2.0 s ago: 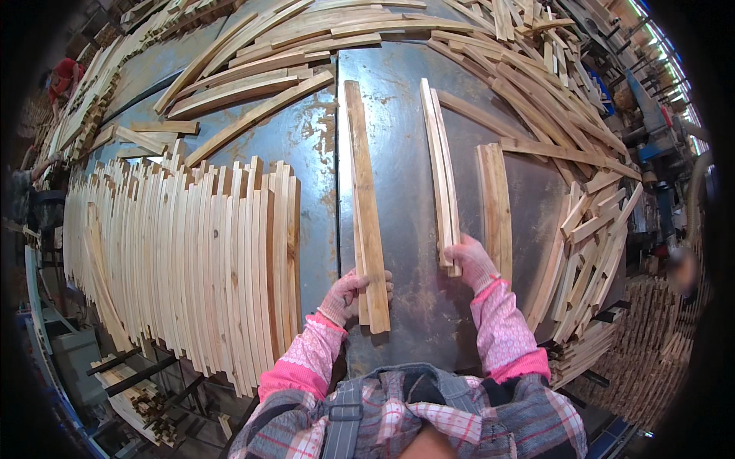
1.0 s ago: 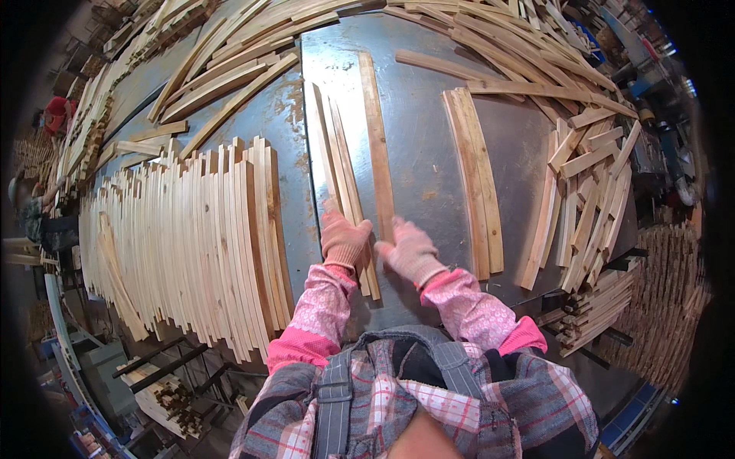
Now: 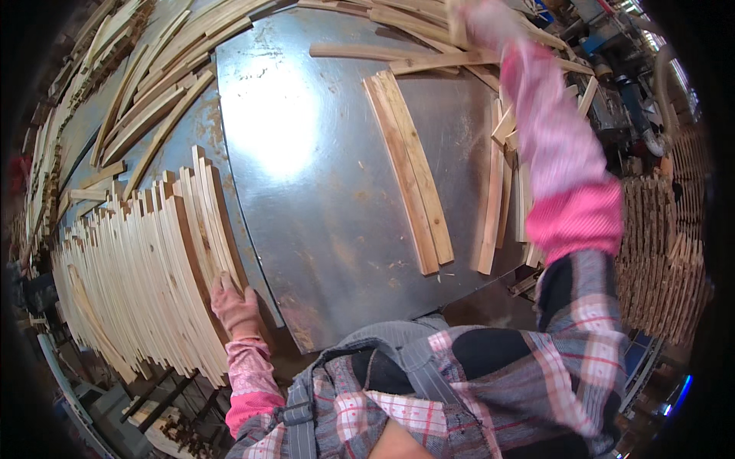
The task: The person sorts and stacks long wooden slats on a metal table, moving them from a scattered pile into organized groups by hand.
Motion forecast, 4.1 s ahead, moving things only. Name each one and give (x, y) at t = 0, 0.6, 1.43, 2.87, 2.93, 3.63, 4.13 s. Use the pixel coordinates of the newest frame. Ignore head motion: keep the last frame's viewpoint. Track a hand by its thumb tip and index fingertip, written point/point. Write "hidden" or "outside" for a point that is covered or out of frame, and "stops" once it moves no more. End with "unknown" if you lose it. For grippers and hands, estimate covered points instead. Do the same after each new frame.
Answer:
small bunch of pale slats: (218, 229) (220, 254) stops
pair of wooden slats: (411, 170) (409, 176) (339, 204) (291, 187) (290, 189) (228, 271) (228, 271)
flat wooden slat: (482, 57) (482, 57) (482, 57) (338, 81) (333, 87) (286, 261) (256, 321)
tan wooden slat: (379, 53) (379, 53) (379, 53) (326, 102) (323, 106) (305, 241) (273, 263)
left hand: (245, 291)/(221, 276) (414, 204)/(386, 181) (350, 218)/(333, 210) (303, 215)/(278, 205) (302, 214)/(279, 207) (274, 224)/(293, 213) (234, 265)/(265, 237)
right hand: (441, 51)/(441, 67) (441, 259)/(448, 223) (378, 289)/(368, 268) (362, 111)/(361, 92) (362, 129)/(361, 100) (372, 226)/(373, 208) (395, 250)/(398, 231)

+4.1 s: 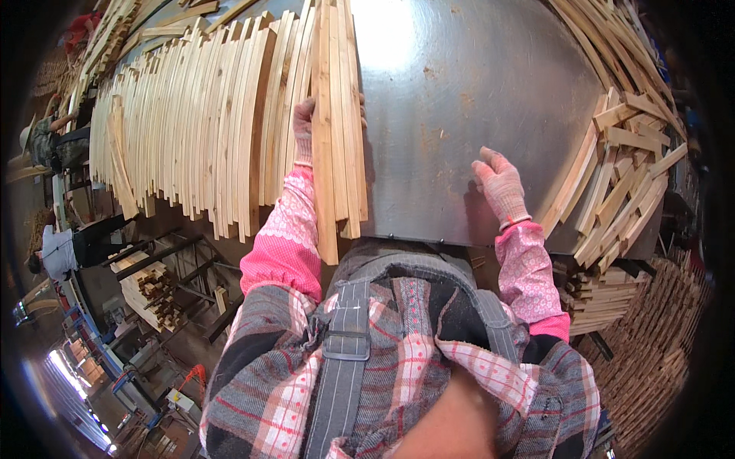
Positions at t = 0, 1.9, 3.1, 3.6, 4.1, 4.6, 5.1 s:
flat wooden slat: (325, 132) (461, 92) (466, 108) hidden hidden hidden hidden
large bundle of pale slats: hidden hidden hidden (636, 135) (636, 135) (628, 141) (597, 112)
left hand: (310, 99)/(353, 89) (451, 82)/(448, 77) (280, 65)/(271, 39) (337, 107)/(337, 74) (595, 68)/(584, 68) (623, 125)/(612, 126) (561, 137)/(554, 127)
right hand: (474, 165)/(481, 153) (499, 227)/(494, 181) (430, 179)/(431, 178) (515, 173)/(518, 171) (630, 174)/(633, 183) (624, 146)/(628, 167) (604, 193)/(608, 190)

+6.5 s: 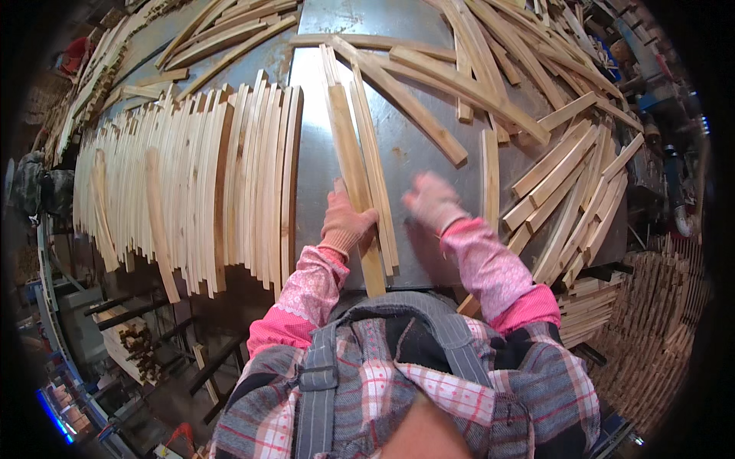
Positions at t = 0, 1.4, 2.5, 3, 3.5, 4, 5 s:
large bundle of pale slats: (361, 172) (358, 165) (379, 162) (337, 90) (435, 62) (377, 148) (340, 207)
long pale slat: (469, 92) (446, 123) hidden hidden hidden hidden hidden
left hand: (373, 213)/(338, 185) (342, 144)/(327, 146) (358, 151)/(350, 153) (317, 135)/(303, 107) (403, 139)/(394, 103) (341, 132)/(332, 100) (313, 215)/(306, 206)
right hand: (409, 194)/(421, 182) (445, 144)/(442, 119) (389, 147)/(406, 143) (365, 116)/(373, 93) (439, 118)/(439, 103) (409, 103)/(395, 88) (367, 215)/(382, 211)

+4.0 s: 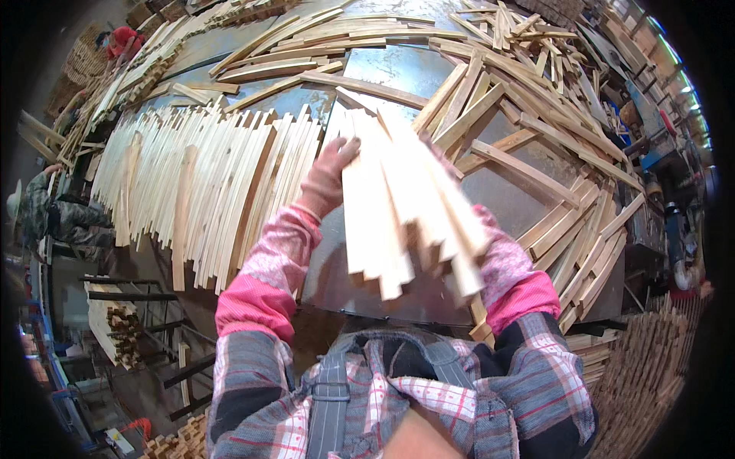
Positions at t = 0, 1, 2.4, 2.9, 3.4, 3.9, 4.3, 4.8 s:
large bundle of pale slats: (396, 189) (355, 239) (369, 235) (342, 218) (338, 212) stops
yellowish knotted slat: hidden (326, 233) (335, 236) (306, 214) (290, 242) (564, 265) (560, 275) hidden
narrow wooden slat: hidden hidden hidden hidden hidden (516, 296) (515, 298) (465, 300)
left hand: (368, 170)/(366, 141) (329, 243)/(324, 234) (344, 282)/(342, 281) (314, 276)/(325, 267) (261, 237)/(255, 209) (176, 220)/(176, 221) (173, 234)/(167, 238) (169, 231)/(165, 234)
right hand: (428, 153)/(419, 140) (378, 249)/(392, 249) (391, 255)/(403, 256) (353, 237)/(369, 235) (347, 263)/(340, 265) (535, 295)/(542, 304) (488, 315)/(515, 317) (445, 367)/(449, 343)

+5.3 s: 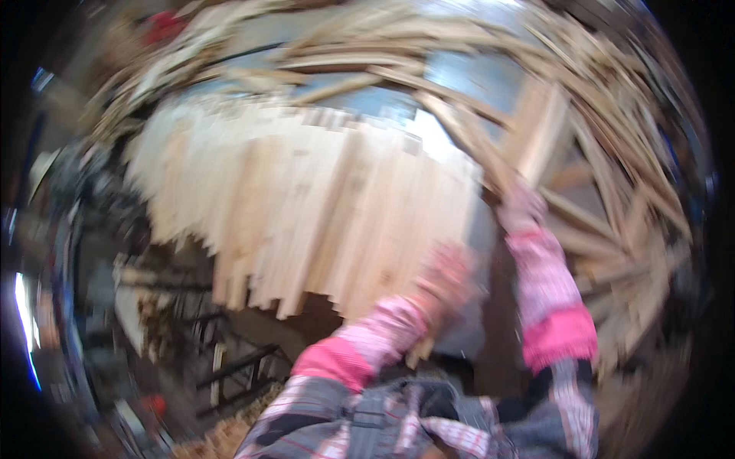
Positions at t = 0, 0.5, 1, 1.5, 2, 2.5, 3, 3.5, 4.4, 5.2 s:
narrow wooden slat: (488, 155) (489, 273) (466, 241) (449, 236) (444, 250) stops
bunch of wooden slats: (537, 126) (537, 126) (585, 157) (601, 156) (641, 169) (644, 175) (638, 190) (650, 180) (584, 302) (577, 332)
left hand: (465, 282)/(464, 255) (471, 286)/(469, 261) (472, 292)/(470, 254) (453, 295)/(449, 259) (533, 222)/(520, 208) (564, 200)/(554, 210) (563, 194)/(560, 198) (572, 212)/(566, 213) (494, 332)/(470, 309) (514, 316)/(477, 283)
right hand: (514, 209)/(526, 186) (465, 352)/(480, 332) (523, 192)/(535, 192) (534, 184)/(538, 182) (569, 225)/(581, 209) (586, 224)/(579, 216) (593, 219)/(586, 217) (576, 228)/(579, 224) (489, 357)/(497, 338) (501, 341)/(504, 322)

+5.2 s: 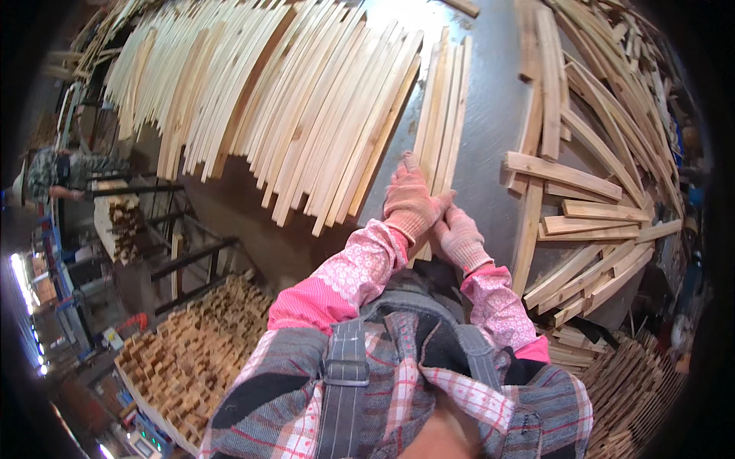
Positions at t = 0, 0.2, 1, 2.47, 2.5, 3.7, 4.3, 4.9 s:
bunch of wooden slats: (436, 132) (435, 123) (286, 81) hidden hidden hidden hidden hidden
long tan slat: (528, 229) (528, 229) (525, 216) (513, 83) (513, 83) (490, 154) (458, 179) (450, 179)
bunch of brown slats: (546, 69) (546, 69) (546, 69) (525, 33) (526, 33) (514, 86) (478, 152) (472, 162)
left hand: (448, 194)/(401, 147) (450, 173)/(414, 129) (276, 115)/(268, 87) (474, 21)/(453, 16) (475, 22)/(454, 17) (459, 119)/(463, 119) (438, 201)/(440, 195) (432, 208)/(424, 205)
right hand: (432, 223)/(440, 204) (435, 225)/(442, 206) (505, 264)/(530, 253) (529, 86)/(542, 78) (522, 85)/(536, 75) (508, 135)/(499, 127) (465, 202)/(478, 192) (468, 201)/(481, 199)

